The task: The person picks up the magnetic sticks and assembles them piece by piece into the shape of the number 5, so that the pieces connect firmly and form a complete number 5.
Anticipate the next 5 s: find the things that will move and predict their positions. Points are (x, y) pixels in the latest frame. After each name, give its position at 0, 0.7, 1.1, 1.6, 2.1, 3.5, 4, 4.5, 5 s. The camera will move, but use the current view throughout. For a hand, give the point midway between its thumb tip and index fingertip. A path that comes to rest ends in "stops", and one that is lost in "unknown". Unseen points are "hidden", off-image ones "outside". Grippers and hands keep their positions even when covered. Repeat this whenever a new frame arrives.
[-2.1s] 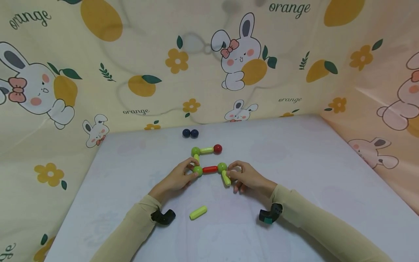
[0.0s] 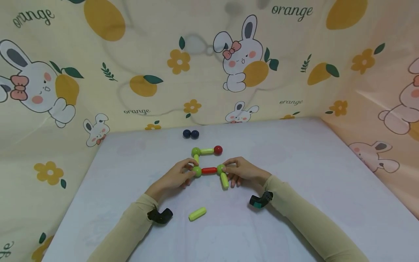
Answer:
dark blue magnetic ball: (187, 134) (187, 134) (187, 134) (187, 134) (187, 134) (183, 138) (182, 138) (183, 142) (185, 145)
left hand: (201, 169) (193, 159) (190, 151) (188, 139) (188, 132) (189, 138) (188, 138) (189, 142) (191, 145)

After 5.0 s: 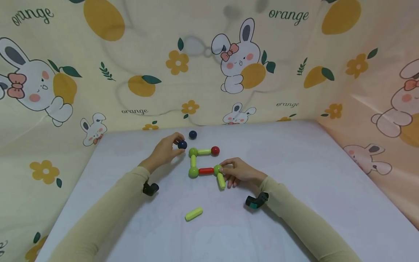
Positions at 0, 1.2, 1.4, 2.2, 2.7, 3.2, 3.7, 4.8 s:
dark blue magnetic ball: (182, 146) (198, 160) (200, 163) (206, 171) (214, 185) (221, 193) stops
left hand: (188, 145) (204, 160) (206, 163) (212, 172) (221, 185) (229, 193) (233, 192) (228, 191)

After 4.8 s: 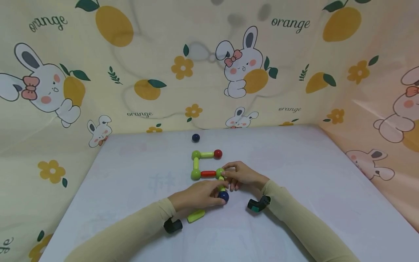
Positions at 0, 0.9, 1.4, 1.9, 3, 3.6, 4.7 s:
light green magnetic stick: (196, 216) (196, 216) (196, 216) (197, 215) (206, 197) (210, 197) (210, 197)
left hand: (231, 193) (210, 193) (203, 209) (201, 216) (210, 198) (214, 198) (214, 197)
right hand: (225, 172) (230, 169) (225, 185) (225, 195) stops

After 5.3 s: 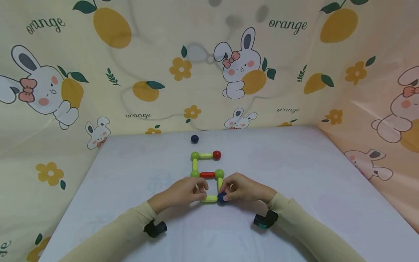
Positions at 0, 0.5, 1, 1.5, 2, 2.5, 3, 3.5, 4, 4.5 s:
left hand: (211, 194) (209, 186) (204, 175) (199, 160) (196, 149) (195, 141) (194, 140) (196, 138) (200, 137) (199, 139)

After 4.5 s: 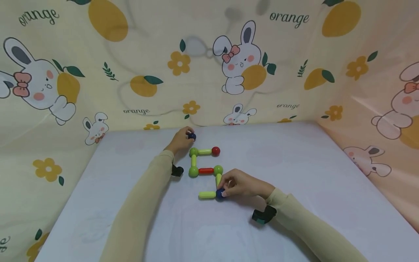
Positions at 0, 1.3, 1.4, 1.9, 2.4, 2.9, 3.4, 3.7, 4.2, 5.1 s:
dark blue magnetic ball: (192, 137) (185, 137) (183, 137) (181, 139) (180, 142) (182, 144) (182, 147) (183, 149) (186, 155) (190, 171)
left hand: (198, 136) (190, 135) (189, 136) (187, 138) (187, 141) (188, 143) (188, 146) (189, 148) (192, 154) (196, 171)

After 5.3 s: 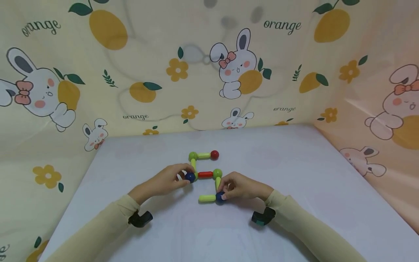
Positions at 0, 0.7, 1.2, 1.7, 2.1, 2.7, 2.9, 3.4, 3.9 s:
dark blue magnetic ball: (191, 177) (191, 189) (193, 194) (194, 197) stops
left hand: (196, 178) (197, 190) (200, 195) stops

